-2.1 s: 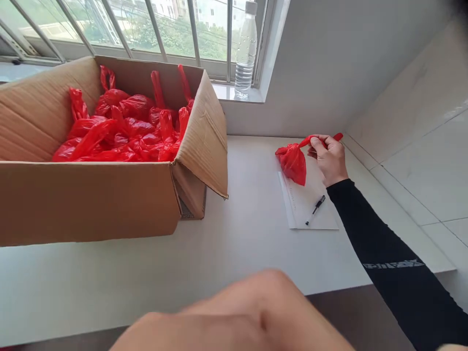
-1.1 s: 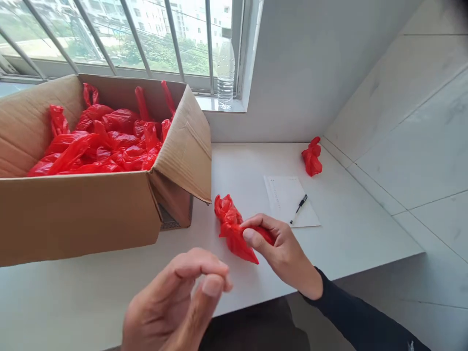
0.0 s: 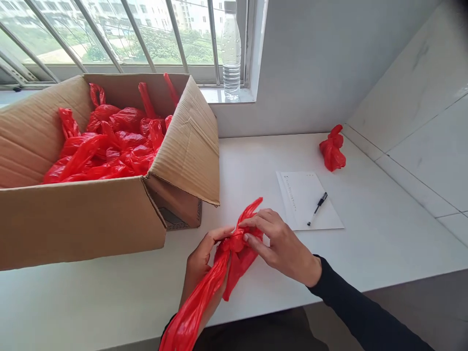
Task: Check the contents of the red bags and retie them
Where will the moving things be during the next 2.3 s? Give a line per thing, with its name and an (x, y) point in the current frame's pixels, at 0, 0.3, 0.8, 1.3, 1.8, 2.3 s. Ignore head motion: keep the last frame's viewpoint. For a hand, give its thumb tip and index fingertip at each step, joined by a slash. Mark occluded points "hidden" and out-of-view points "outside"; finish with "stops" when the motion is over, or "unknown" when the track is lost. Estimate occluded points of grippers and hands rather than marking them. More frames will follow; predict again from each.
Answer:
red plastic bag: (235, 253) (235, 251) (235, 255) (249, 257) (258, 246) (254, 253)
left hand: (230, 248)/(232, 232) (223, 252)/(228, 235) (225, 256)/(227, 241) (229, 249)/(232, 251) (224, 234)/(225, 235) (217, 237)/(224, 236)
right hand: (249, 236)/(240, 230) (267, 234)/(263, 236) (266, 240)/(271, 246) (280, 235)/(279, 238) (299, 215)/(295, 220) (284, 242)/(270, 237)

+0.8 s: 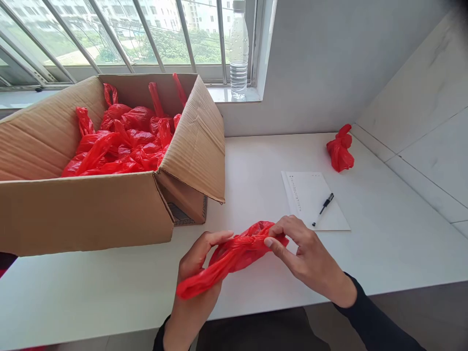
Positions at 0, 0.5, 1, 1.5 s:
red plastic bag: (240, 251) (253, 253) (262, 243) (259, 248)
left hand: (229, 251)/(232, 237) (234, 244)/(236, 246) (229, 230)/(230, 231) (223, 232)/(229, 231)
right hand: (270, 237)/(275, 243) (284, 233)/(283, 236) (304, 213)/(300, 219) (288, 239)/(275, 234)

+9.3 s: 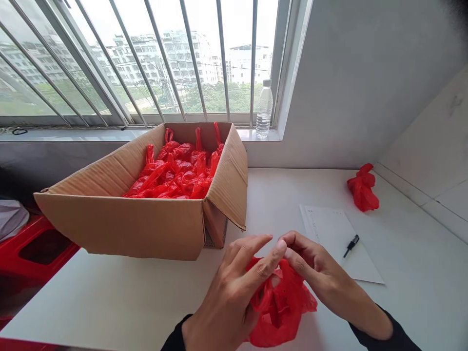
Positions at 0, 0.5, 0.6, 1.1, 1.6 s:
red plastic bag: (280, 305) (268, 290) (271, 289) (268, 293) (263, 293)
left hand: (263, 277)/(287, 248) (233, 289)/(240, 255) (255, 299)/(252, 253) (235, 286)/(243, 258) (265, 300)/(274, 268)
right hand: (284, 248)/(280, 262) (309, 241)/(304, 253) (310, 236)/(301, 246) (309, 239)/(311, 255) (276, 280)/(274, 253)

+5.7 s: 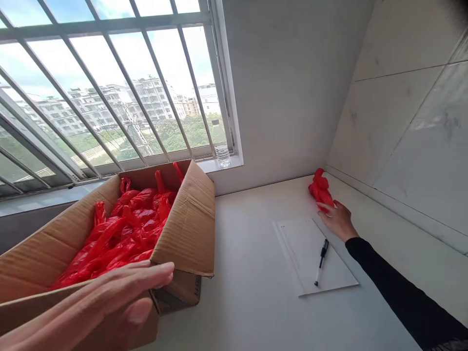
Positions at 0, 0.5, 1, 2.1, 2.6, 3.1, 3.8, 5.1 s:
red plastic bag: (320, 192) (311, 206) (258, 295) (250, 303) (256, 302) (249, 303) (259, 305) (263, 310)
right hand: (318, 207)/(319, 203) (314, 197)/(314, 183) outside/(250, 320) (288, 280)/(281, 276) unknown

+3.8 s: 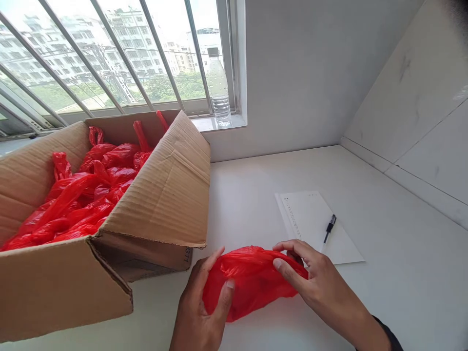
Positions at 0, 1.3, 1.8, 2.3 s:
red plastic bag: (252, 281) (261, 295) (271, 291) (273, 297)
left hand: (227, 276)/(222, 251) (220, 281)/(223, 274) (213, 322)/(220, 291) (221, 316)/(203, 324)
right hand: (279, 258)/(274, 255) (311, 256)/(305, 258) (333, 274)/(330, 270) outside/(312, 345)

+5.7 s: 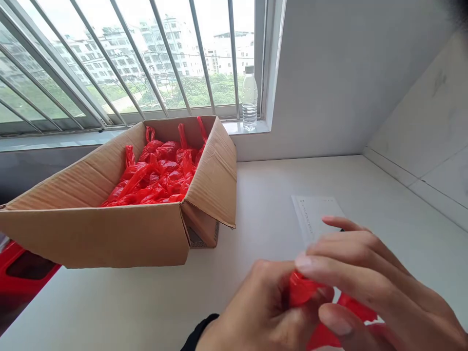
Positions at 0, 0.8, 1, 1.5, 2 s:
red plastic bag: (322, 314) (301, 292) (289, 289) (276, 291) (271, 291)
left hand: (341, 310)/(326, 330) (306, 263)/(300, 299) (277, 240)/(293, 254) (272, 274)/(274, 269) (259, 259)/(271, 253)

